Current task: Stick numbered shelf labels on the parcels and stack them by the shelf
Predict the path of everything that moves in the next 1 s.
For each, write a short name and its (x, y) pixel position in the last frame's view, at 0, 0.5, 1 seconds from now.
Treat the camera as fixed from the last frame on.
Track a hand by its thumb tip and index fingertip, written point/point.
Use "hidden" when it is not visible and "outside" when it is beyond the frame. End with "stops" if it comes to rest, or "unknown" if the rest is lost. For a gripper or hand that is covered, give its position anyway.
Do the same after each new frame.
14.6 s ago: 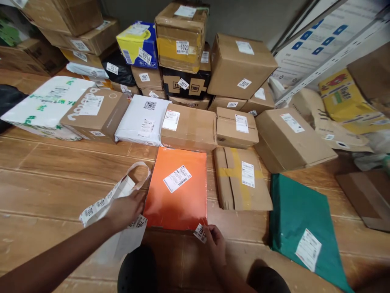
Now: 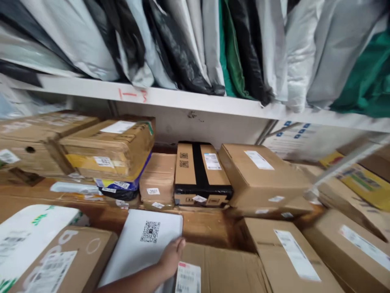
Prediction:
flat brown box with red-marked shipping label: (219, 271) (217, 249) (167, 173)
left hand: (184, 238)/(189, 244) (167, 240)/(170, 236) (126, 195)/(124, 182)

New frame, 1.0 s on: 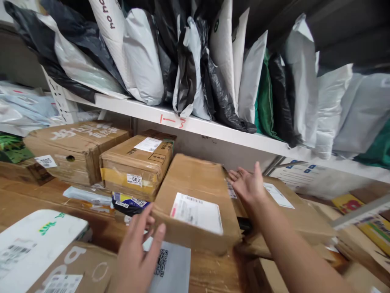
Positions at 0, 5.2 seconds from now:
flat brown box with red-marked shipping label: (196, 202) (189, 186)
brown box with large white lettering: (76, 271) (256, 209)
left hand: (158, 223)/(150, 205) (245, 246)/(232, 217)
right hand: (257, 163)/(235, 165) (275, 176)/(264, 175)

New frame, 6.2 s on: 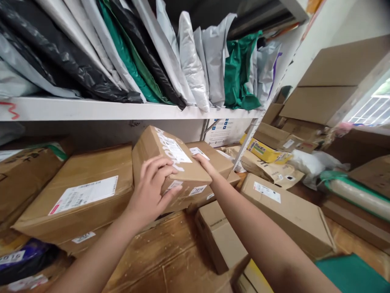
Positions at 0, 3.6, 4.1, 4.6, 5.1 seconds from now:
white foam box with green-printed tape: hidden hidden hidden (125, 190) (95, 171)

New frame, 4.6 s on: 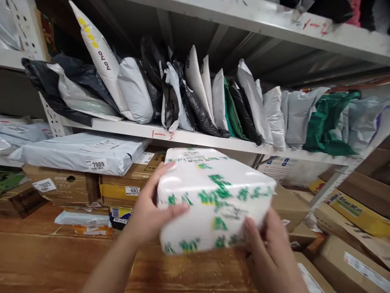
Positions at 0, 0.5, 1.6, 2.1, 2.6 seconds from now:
white foam box with green-printed tape: (213, 197) (187, 176) (214, 168) stops
small plain brown box with white label: (311, 275) (311, 275) (311, 275) outside outside
left hand: (187, 205)/(171, 166) (161, 179)/(155, 165) unknown
right hand: (245, 220)/(246, 203) (208, 197)/(215, 189) outside outside outside

